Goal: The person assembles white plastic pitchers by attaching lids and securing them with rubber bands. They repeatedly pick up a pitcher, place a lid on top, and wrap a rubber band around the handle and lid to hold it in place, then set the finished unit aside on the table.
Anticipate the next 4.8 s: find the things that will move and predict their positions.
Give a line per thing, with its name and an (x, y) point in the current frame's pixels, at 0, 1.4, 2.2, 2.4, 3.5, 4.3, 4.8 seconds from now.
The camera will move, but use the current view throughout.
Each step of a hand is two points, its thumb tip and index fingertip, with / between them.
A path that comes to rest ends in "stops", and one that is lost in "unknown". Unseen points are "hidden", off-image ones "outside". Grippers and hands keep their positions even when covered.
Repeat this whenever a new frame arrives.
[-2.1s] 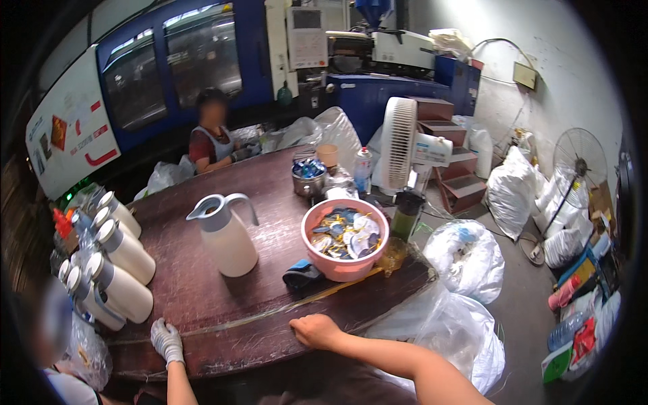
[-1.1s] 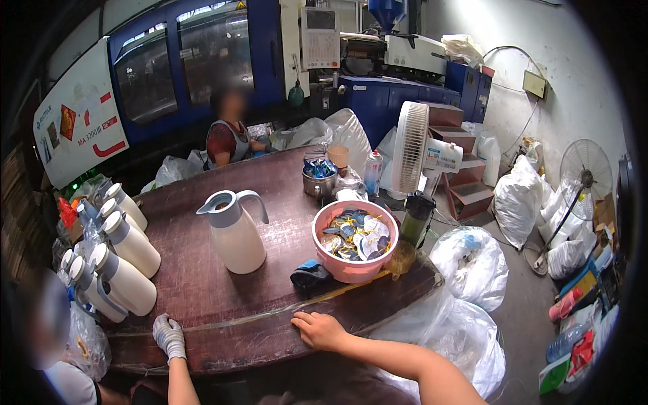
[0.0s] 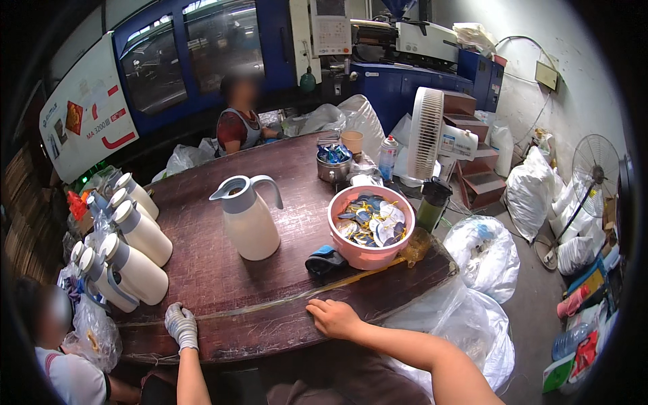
white pitcher with grey handle: (249, 221) (265, 300) (333, 384) (332, 381) (339, 399) outside outside
white lid with grey lever: hidden hidden hidden hidden (364, 368) (349, 391) (354, 386)
left hand: (183, 310)/(179, 306) (190, 314)/(188, 308) (328, 374)/(323, 366) (332, 370)/(326, 363) (350, 394)/(347, 379) (319, 397)/(322, 381) (347, 365)/(349, 358)
right hand: (316, 320)/(310, 308) (299, 313)/(309, 297) (387, 344)/(393, 332) (378, 341)/(391, 330) (353, 381)/(356, 349) (346, 402)/(326, 382) outside

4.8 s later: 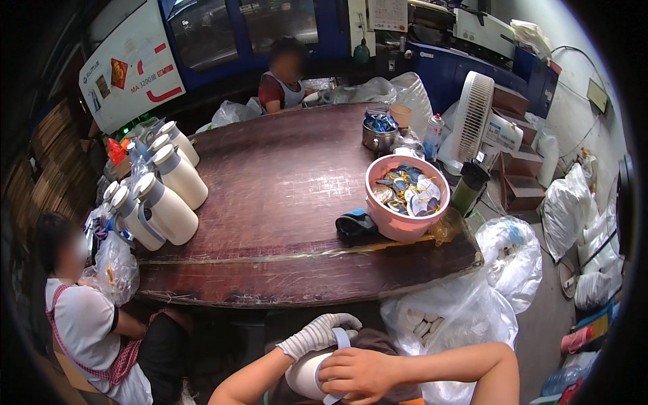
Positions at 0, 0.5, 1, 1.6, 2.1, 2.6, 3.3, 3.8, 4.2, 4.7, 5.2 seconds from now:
white pitcher with grey handle: (309, 375) (329, 374) (324, 361) (332, 345) (331, 368) (331, 370) (315, 365) (320, 374) (300, 385) (318, 375) (338, 376)
white lid with grey lever: (353, 355) (361, 351) (354, 332) (355, 311) (334, 330) (298, 404) (323, 326) (336, 341) (312, 384) (342, 346) (338, 332)
left hand: (354, 333)/(358, 327) (332, 355)/(331, 340) (355, 381)/(359, 373) (371, 358)/(369, 351) (314, 376)/(315, 362) (345, 355)/(359, 351) (285, 338)/(286, 328) (309, 342)/(306, 328) (322, 335)/(329, 331) (311, 339)/(312, 325) (327, 378)/(335, 373)
right hand: (345, 399)/(327, 386) (360, 368)/(344, 341) (345, 339)/(343, 319) (351, 311)/(345, 299) (319, 349)/(321, 329) outside (347, 368)/(329, 324) (321, 356)/(318, 327) (311, 398)/(290, 375) (332, 373)/(319, 345) (324, 344)/(324, 319)

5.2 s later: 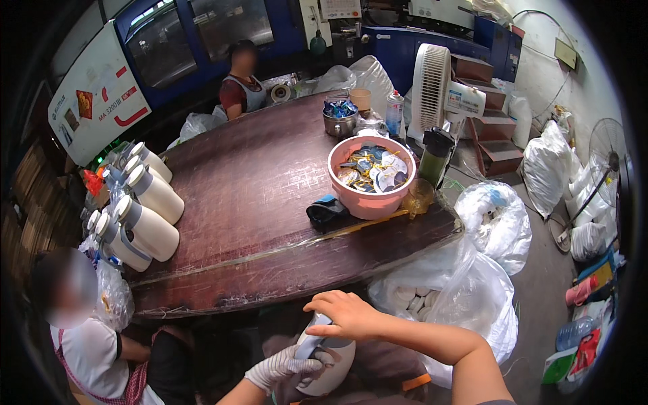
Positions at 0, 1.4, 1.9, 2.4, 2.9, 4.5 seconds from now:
white pitcher with grey handle: (327, 361) (303, 322) (306, 323) (305, 320) (305, 320) (175, 262)
white lid with grey lever: (323, 319) (297, 283) (301, 284) (300, 284) (300, 284) (140, 240)
round tag with yellow band: hidden (317, 325) (321, 345) (288, 327) (292, 321) hidden
left hand: (322, 366)/(331, 360) (292, 326)/(299, 321) (303, 338)/(301, 329) (279, 329)/(282, 325) (291, 338)/(290, 328) (171, 275)/(161, 267)
right hand: (312, 333)/(309, 309) (345, 322)/(343, 332) (325, 327)/(315, 329) (336, 318)/(326, 316) (305, 337)/(288, 318) (338, 341)/(338, 336)

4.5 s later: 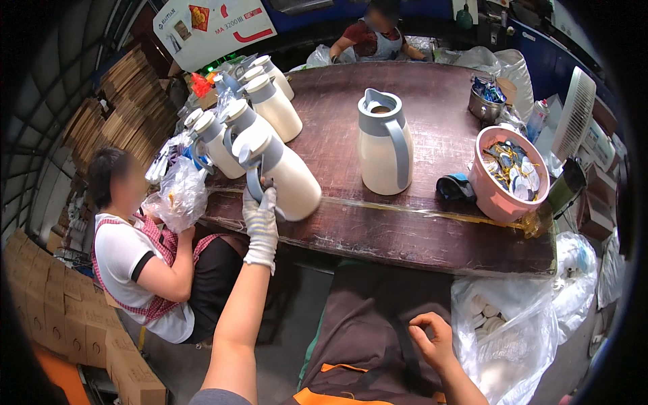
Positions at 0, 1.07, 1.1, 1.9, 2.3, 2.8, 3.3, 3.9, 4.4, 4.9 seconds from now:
white pitcher with grey handle: (283, 178) (323, 172) stops
white pitcher with grey handle: (384, 145) (403, 152) (407, 154) (408, 316) (406, 321) (382, 330) (390, 331) (379, 325) (398, 336) (411, 319)
white lid with grey lever: (251, 143) (287, 130) stops
white lid with grey lever: hidden hidden hidden (485, 322) (445, 314) (416, 336) (430, 309) (420, 322) (436, 309) (428, 271)
left hand: (272, 190)/(263, 178) (419, 150)/(417, 137) (421, 149)/(420, 137) (390, 326)/(389, 317) (404, 343)/(406, 336) (388, 320)/(395, 306) (391, 323)/(398, 308) (385, 289)/(390, 278) (397, 333)/(397, 328) (413, 323)/(413, 323)
right hand: (411, 329)/(413, 324) (483, 333)/(489, 329) (483, 334)/(489, 330) (478, 321)/(497, 314) (432, 341)/(459, 311) (402, 360)/(405, 322) (412, 332)/(421, 294) (404, 362)/(406, 315) (426, 302)/(427, 295) (509, 185)/(510, 180)

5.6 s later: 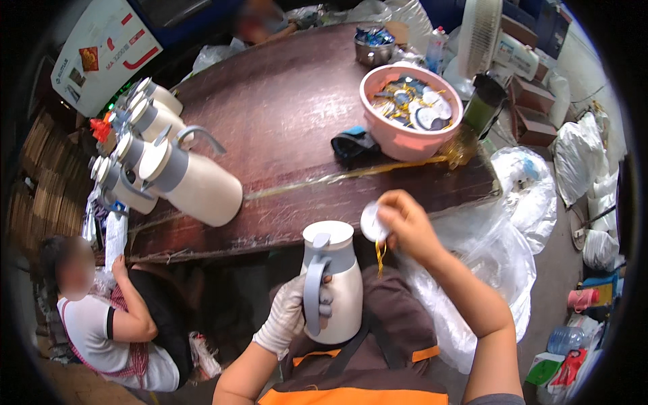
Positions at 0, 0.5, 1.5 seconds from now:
round tag with yellow band: (375, 222) (329, 286) (310, 277)
left hand: (306, 272)/(328, 281) (312, 282)/(314, 279) (326, 294)/(314, 267)
right hand: (381, 210)/(378, 205) (331, 289)/(330, 281) (317, 295)/(324, 282)

